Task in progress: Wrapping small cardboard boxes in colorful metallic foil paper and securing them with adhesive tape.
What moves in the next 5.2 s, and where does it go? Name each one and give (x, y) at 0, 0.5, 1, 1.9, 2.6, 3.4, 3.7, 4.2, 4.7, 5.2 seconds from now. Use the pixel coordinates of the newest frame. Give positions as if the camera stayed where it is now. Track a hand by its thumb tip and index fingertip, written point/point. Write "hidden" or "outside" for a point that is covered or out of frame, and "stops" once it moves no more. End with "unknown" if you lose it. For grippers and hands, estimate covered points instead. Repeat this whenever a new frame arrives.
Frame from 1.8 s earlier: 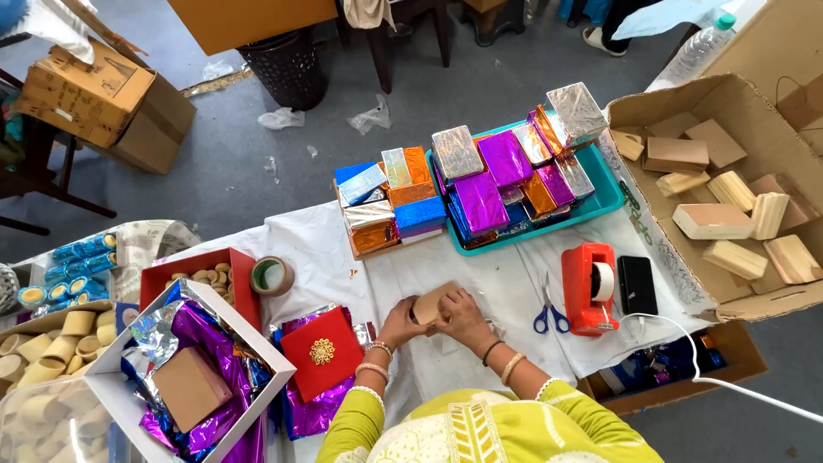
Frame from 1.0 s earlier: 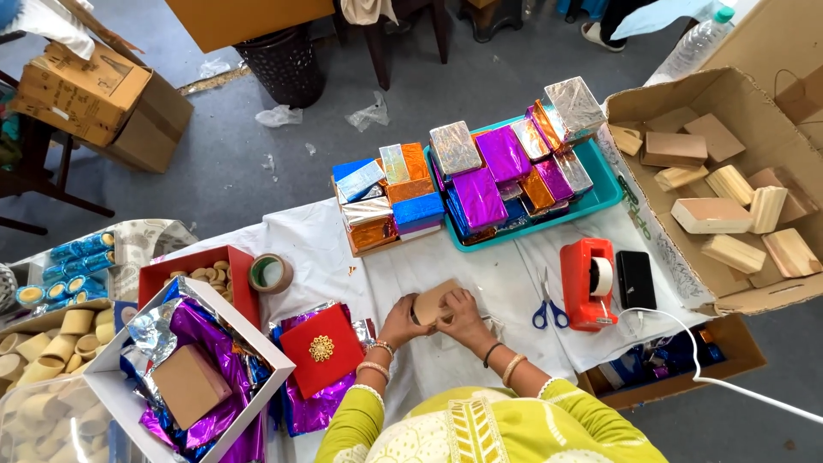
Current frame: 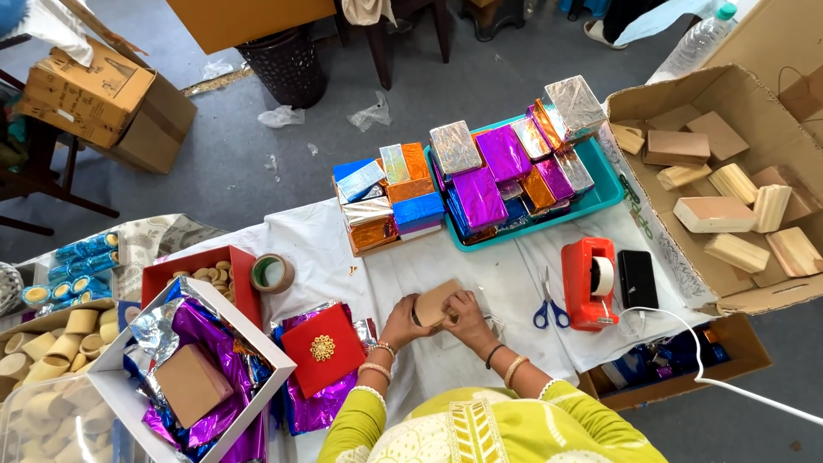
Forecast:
white wiping cloth: (449, 338) (449, 338) (449, 338) (449, 338) (449, 338) (449, 338) (449, 338) (480, 320) (458, 309) (438, 299)
left hand: (437, 330)/(421, 296) (439, 330)/(421, 296) (433, 342)/(418, 296) (437, 338)/(418, 298) (439, 339)/(419, 299) (423, 330)/(424, 293) (444, 336)/(444, 318) (415, 309)/(426, 295) (458, 323)/(429, 287) (450, 326)/(422, 286)
right hand: (447, 318)/(445, 307) (446, 321)/(448, 292) (458, 332)/(440, 296) (455, 331)/(436, 294) (457, 329)/(437, 293) (473, 328)/(450, 314) (473, 333)/(478, 292) (501, 316)/(495, 310) (448, 317)/(434, 305) (447, 329)/(436, 314)

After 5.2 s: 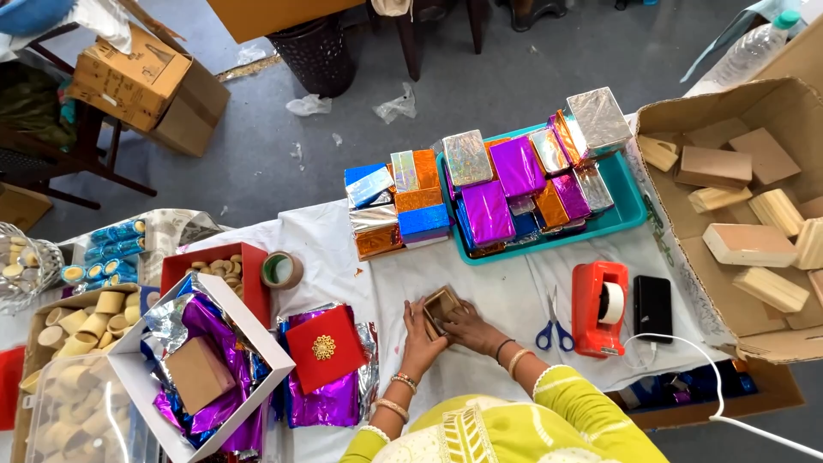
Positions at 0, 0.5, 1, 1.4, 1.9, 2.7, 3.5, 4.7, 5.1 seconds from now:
white wiping cloth: (440, 310) (421, 298) (447, 318) (451, 318) (505, 296) stops
white box of foil sheets: (201, 368) (201, 368) (201, 368) (201, 368) (201, 368) (201, 368) (201, 368) (175, 372) outside
left hand: (447, 339)/(422, 296) (443, 335)/(420, 294) (426, 321)/(410, 293) (432, 312)/(422, 287) (445, 294)/(446, 277) (435, 303)/(418, 280) (344, 394)/(344, 385) (236, 403)/(239, 405) outside
right hand: (447, 340)/(437, 323) (427, 312)/(420, 299) (460, 334)/(454, 316) (455, 318)/(454, 312) (481, 304)/(481, 283) (462, 311)/(459, 289) (487, 343)/(484, 327) stops

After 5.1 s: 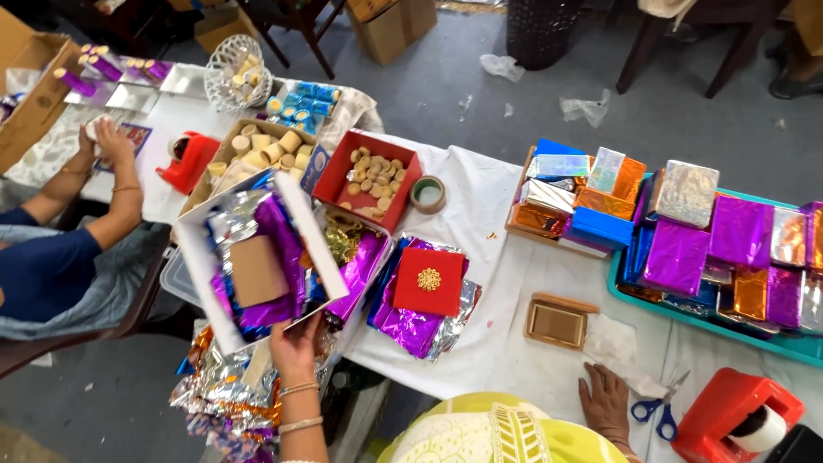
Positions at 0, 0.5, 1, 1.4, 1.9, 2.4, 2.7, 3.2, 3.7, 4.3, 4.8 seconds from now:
white box of foil sheets: (260, 262) (183, 408) (231, 411) (290, 347) stops
yellow and pink drawstring pouch: hidden hidden hidden hidden hidden hidden hidden (316, 249) (289, 227) (460, 295) (560, 319)
left hand: (290, 320)/(291, 312) (237, 425)/(246, 421) (272, 424)/(286, 416) (293, 416)/(294, 419) (346, 267)/(329, 243) (313, 255)/(306, 249) (310, 242)/(301, 235) (315, 242)/(304, 238) (280, 233)/(256, 225) (432, 283)/(437, 278) (498, 312)/(501, 307)
right hand: (582, 383)/(587, 363) (581, 382)/(586, 362) (586, 383)/(590, 362) (588, 384)/(592, 364) (585, 387)/(591, 367) (583, 387)/(590, 367) (583, 387)/(590, 368) (584, 387)/(591, 367) (584, 385)/(590, 366) (577, 368)/(582, 358) (569, 334)/(563, 331)

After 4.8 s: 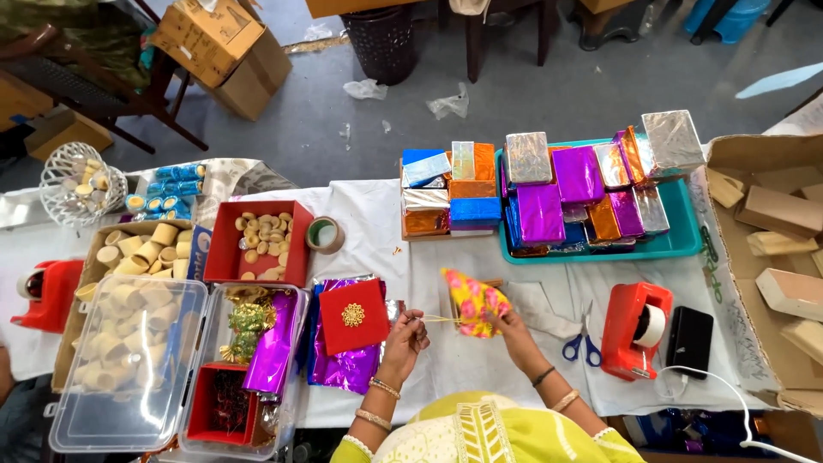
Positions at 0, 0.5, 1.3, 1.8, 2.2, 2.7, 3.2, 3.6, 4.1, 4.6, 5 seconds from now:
yellow and pink drawstring pouch: (475, 304) (468, 302) (449, 321) (449, 322) (455, 319) (508, 315) (512, 319) (514, 321) (512, 318) (504, 321) (491, 318)
thin dark cord: hidden hidden hidden hidden hidden hidden hidden hidden (189, 419) (250, 363) (420, 298)
left hand: (418, 321)/(420, 315) (456, 345)/(443, 322) (434, 340)/(440, 328) (436, 331)/(431, 327) (435, 340)/(437, 322) (231, 414)/(214, 415) (237, 407)/(220, 416) (228, 408)/(218, 419) (157, 422)/(148, 418) (239, 350)/(232, 341) (407, 290)/(408, 278)
right hand: (488, 314)/(483, 312) (472, 313)/(460, 314) (461, 326)/(466, 315) (470, 331)/(461, 318) (481, 332)/(455, 316) (530, 322)/(520, 298) (537, 327)/(528, 303) (534, 329)/(527, 307) (532, 328)/(524, 305) (517, 323)/(509, 310) (511, 313)/(495, 308)

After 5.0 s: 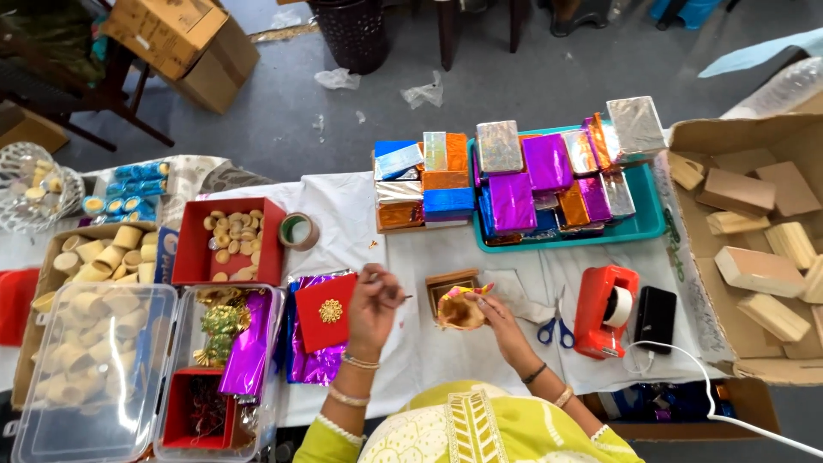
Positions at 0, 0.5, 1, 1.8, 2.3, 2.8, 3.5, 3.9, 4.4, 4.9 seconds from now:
yellow and pink drawstring pouch: (463, 307) (471, 315) (454, 320) (461, 299) (458, 298) (460, 297) (458, 298) (456, 296) (458, 288) (454, 289)
thin dark cord: (390, 291) (478, 311) hidden hidden hidden hidden hidden hidden hidden hidden
left hand: (376, 283)/(377, 271) (469, 309)/(477, 302) (447, 297)/(449, 294) (454, 314)/(456, 280) (455, 313)/(458, 279) (444, 307)/(458, 283) (440, 294)/(439, 286) (417, 285)/(421, 275) (406, 288)/(412, 278) (438, 284)/(438, 278)
right hand: (482, 302)/(467, 297) (489, 293)/(469, 293) (474, 303)/(464, 298) (480, 300)/(466, 289) (466, 303)/(463, 290) (475, 299)/(474, 275) (469, 312)/(470, 279) (494, 294)/(495, 292) (508, 280)/(509, 274) (464, 294)/(463, 279)

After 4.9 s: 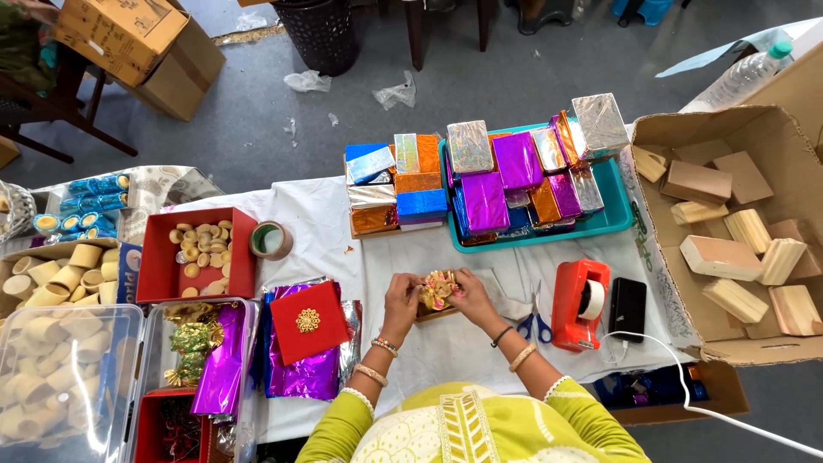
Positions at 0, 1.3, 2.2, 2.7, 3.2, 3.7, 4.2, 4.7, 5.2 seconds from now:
small brown hinged box: (435, 306) (432, 294) (430, 288) stops
yellow and pink drawstring pouch: (437, 291) (432, 301) (434, 302) (428, 296) stops
left hand: (421, 287)/(420, 281) (413, 315)/(410, 305) (424, 318)/(426, 296) (424, 318)/(430, 305) (429, 318)/(436, 305) (435, 332)/(436, 303) (432, 327)/(435, 304) (429, 337)/(433, 306) (428, 337)/(429, 308)
right hand: (447, 296)/(445, 280) (451, 300)/(447, 288) (441, 308)/(437, 292) stops

